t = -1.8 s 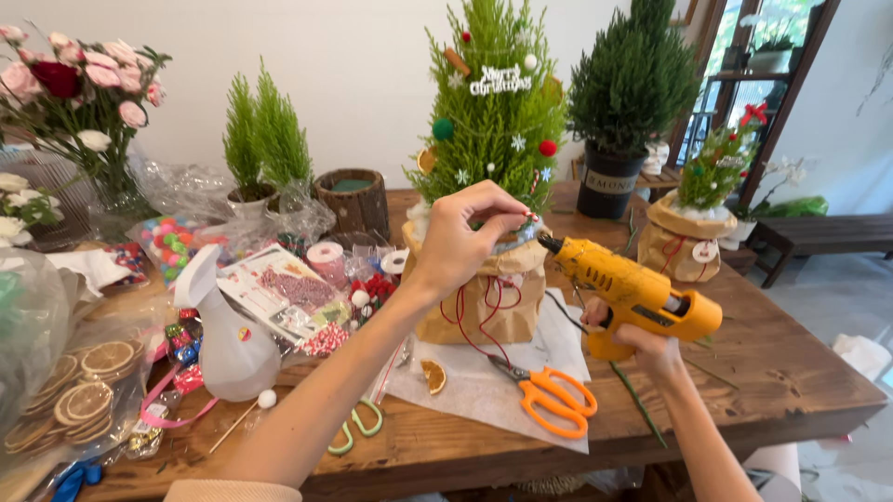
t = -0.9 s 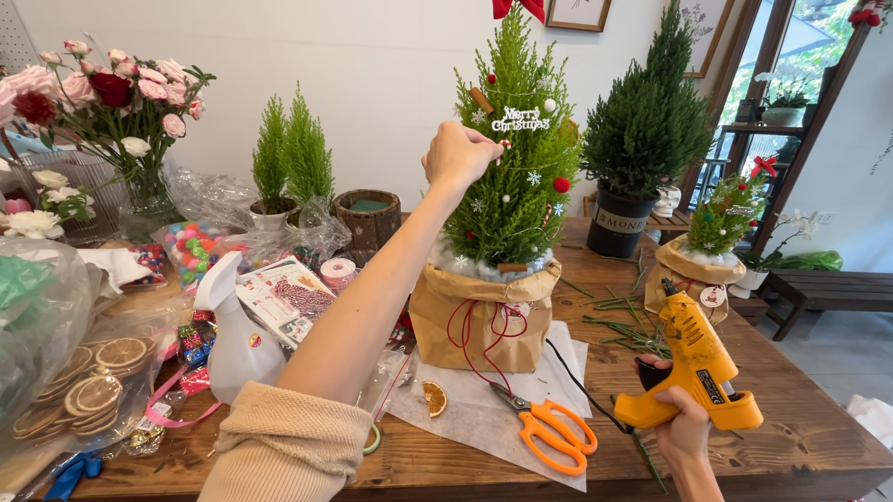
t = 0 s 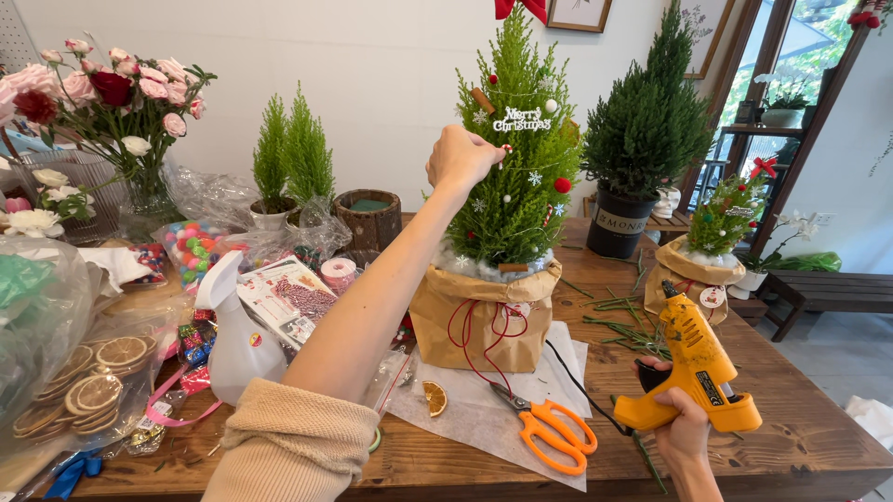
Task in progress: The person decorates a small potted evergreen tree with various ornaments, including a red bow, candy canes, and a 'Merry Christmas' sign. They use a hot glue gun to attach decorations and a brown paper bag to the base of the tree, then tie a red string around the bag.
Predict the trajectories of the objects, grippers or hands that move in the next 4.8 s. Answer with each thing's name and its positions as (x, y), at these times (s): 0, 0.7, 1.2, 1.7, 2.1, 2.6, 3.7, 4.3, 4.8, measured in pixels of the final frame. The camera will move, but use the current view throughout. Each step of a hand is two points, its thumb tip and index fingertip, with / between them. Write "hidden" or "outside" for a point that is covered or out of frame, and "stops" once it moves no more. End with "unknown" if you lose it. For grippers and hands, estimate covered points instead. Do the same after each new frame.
yellow hot glue gun: (696, 363) (710, 378) (700, 407) (689, 401) (689, 407) (686, 399) (683, 392) stops
left hand: (503, 153)/(499, 160) (496, 154)/(495, 154) (424, 277)/(424, 287) (322, 384)/(338, 404) (308, 415)/(317, 406) outside (542, 437)/(544, 400) (710, 472)/outside (402, 371)/(405, 376)
right hand: (656, 393)/(661, 371) (670, 383)/(680, 369) (672, 393)/(686, 397) (667, 390)/(669, 392) (669, 395)/(669, 398) (663, 384)/(663, 388) (613, 293)/(600, 308) (611, 451)/(614, 445) (703, 499)/outside

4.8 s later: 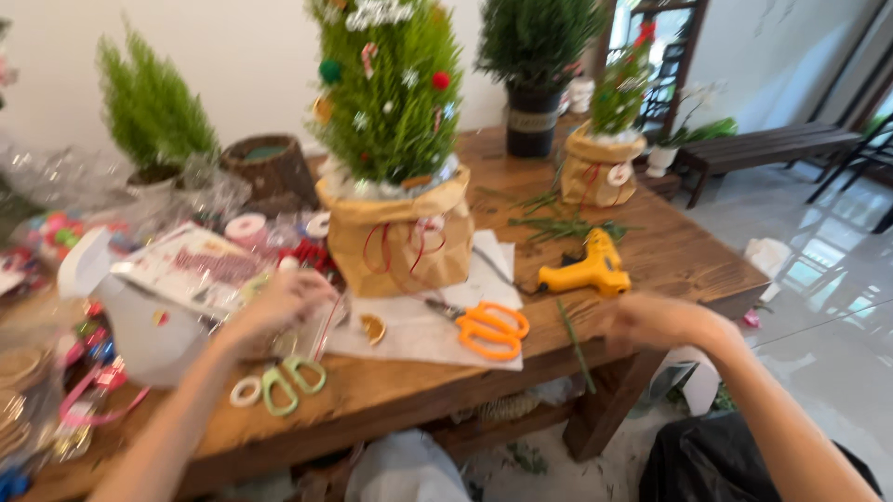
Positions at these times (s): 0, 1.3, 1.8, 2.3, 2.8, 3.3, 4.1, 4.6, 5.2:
large decorated evergreen tree in a brown paper bag: (392, 132) (407, 110) (409, 116) (389, 116) stops
orange-handled scissors: (481, 325) (481, 325) (481, 325) (481, 325) (479, 307) (480, 362) (455, 370) (464, 357) (496, 304)
dried orange slice piece: (373, 329) (373, 329) (373, 329) (373, 329) (380, 316) (389, 300) (420, 318) (428, 320) (393, 117)
left hand: (331, 294)/(337, 299) (374, 240)/(372, 212) (365, 215)/(372, 204) (367, 305)/(369, 289) (379, 308)/(382, 305) (376, 303)/(372, 307) (410, 319)/(409, 320) (420, 318)/(414, 325) (393, 132)/(394, 128)
right hand: (610, 333)/(594, 353) (481, 249)/(459, 216) (456, 271)/(435, 232) (430, 280)/(410, 239) (494, 322)/(473, 286) (445, 362)/(449, 361) (421, 331)/(432, 374) (426, 321)/(445, 359) (492, 303)/(498, 280)

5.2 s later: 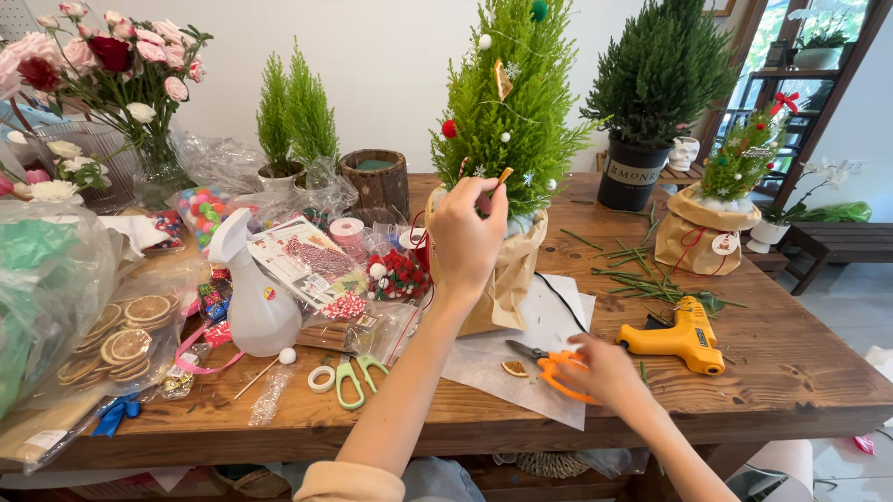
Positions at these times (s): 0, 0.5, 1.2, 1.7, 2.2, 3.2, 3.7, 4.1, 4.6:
yellow hot glue gun: (685, 336) (685, 336) (700, 327) (702, 323) (715, 311) (648, 276) (630, 277) (624, 274) (647, 284)
dried orange slice piece: (504, 176) (511, 174) (517, 235) (495, 200) (499, 194) (528, 220) (521, 225) (516, 223) (489, 170)
left hand: (499, 189)/(501, 185) (503, 185)/(502, 190) (516, 249)/(513, 249) (500, 215)/(500, 219) (500, 201)/(495, 205) (522, 219)/(525, 225) (512, 219)/(518, 230) (507, 219)/(515, 229) (487, 183)/(486, 184)
right hand: (559, 368)/(567, 344) (673, 340)/(662, 361) (647, 306)/(689, 350) (660, 334)/(697, 349) (662, 310)/(690, 323) (625, 330)/(620, 309) (612, 329)/(608, 312) (609, 330)/(603, 312) (625, 339)/(615, 308)

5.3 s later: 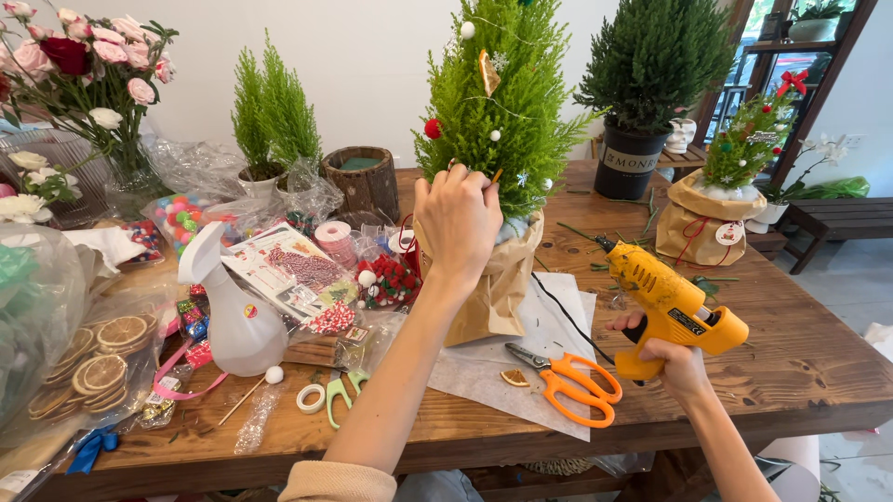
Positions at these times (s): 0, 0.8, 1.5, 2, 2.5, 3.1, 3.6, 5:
yellow hot glue gun: (670, 305) (686, 300) (699, 346) (696, 358) (696, 358) (696, 358) (696, 358) (723, 342)
dried orange slice piece: (497, 176) (491, 177) (475, 189) (475, 189) (475, 189) (475, 189) hidden hidden
dried orange slice piece: (515, 378) (515, 378) (515, 378) (509, 385) (438, 306) (409, 282) hidden (523, 91)
left hand: (492, 188)/(487, 189) (492, 190)/(483, 190) (489, 356)/(490, 352) (513, 393)/(514, 388) (449, 308)/(446, 307) (426, 277)/(421, 281) (423, 253)/(421, 254) (512, 102)/(525, 86)
right hand: (635, 359)/(628, 328) (650, 351)/(645, 315) (673, 331)/(669, 337) (677, 361)/(670, 382) (548, 245)/(528, 247) (535, 257)/(521, 259) (537, 288)/(519, 284) (643, 332)/(703, 363)

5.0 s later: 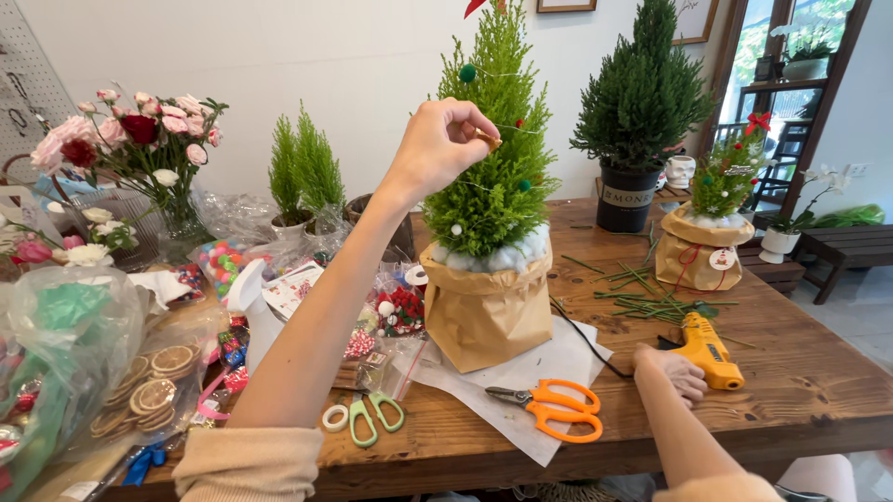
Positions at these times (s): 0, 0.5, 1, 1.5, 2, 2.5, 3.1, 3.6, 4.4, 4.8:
yellow hot glue gun: (707, 351) (710, 337) (712, 302) (671, 307) (656, 309) (653, 313) (693, 326) (720, 364) stops
dried orange slice piece: (491, 141) (484, 178) (535, 263) (571, 250) (572, 246) (570, 246) (537, 150) (525, 142) hidden hidden
left hand: (489, 149)/(498, 137) (475, 187)/(502, 178) (536, 270)/(533, 255) (558, 248)/(568, 258) (567, 250)/(556, 260) (566, 252)/(557, 263) (529, 152)/(544, 152) (519, 141)/(516, 140) (494, 123)/(504, 149) (492, 131)/(503, 155)
right hand: (638, 349)/(696, 375) (665, 342)/(695, 353) (661, 311)/(669, 311) (635, 348)/(636, 328) (620, 346)/(624, 342) (631, 355)/(630, 345) (660, 356)/(659, 341) (692, 387)/(697, 370) stops

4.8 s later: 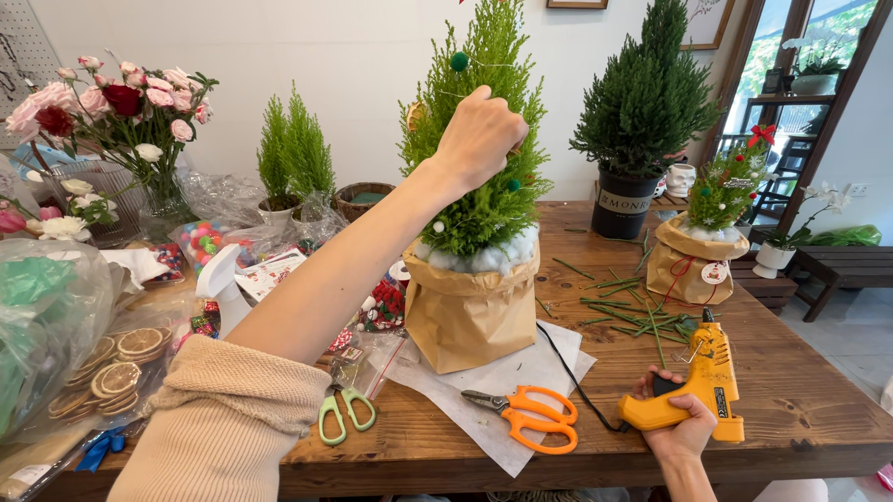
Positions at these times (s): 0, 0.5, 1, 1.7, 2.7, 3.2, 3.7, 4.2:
yellow hot glue gun: (702, 381) (700, 379) (695, 378) (687, 382) (639, 392) (637, 385) (667, 363) (642, 377)
left hand: (487, 127)/(497, 153) (487, 129)/(494, 156) (492, 111)/(517, 130) (235, 315)/(240, 314) (234, 376)/(243, 369) (172, 401)/(171, 406) (407, 373)/(399, 333) (389, 364)/(376, 360)
right hand: (673, 403)/(679, 386) (672, 403)/(676, 383) (662, 390)/(667, 374) (660, 389)/(654, 367) (652, 365)/(644, 357) (649, 362)/(648, 356) (655, 360)/(648, 359) (518, 363)/(517, 353)

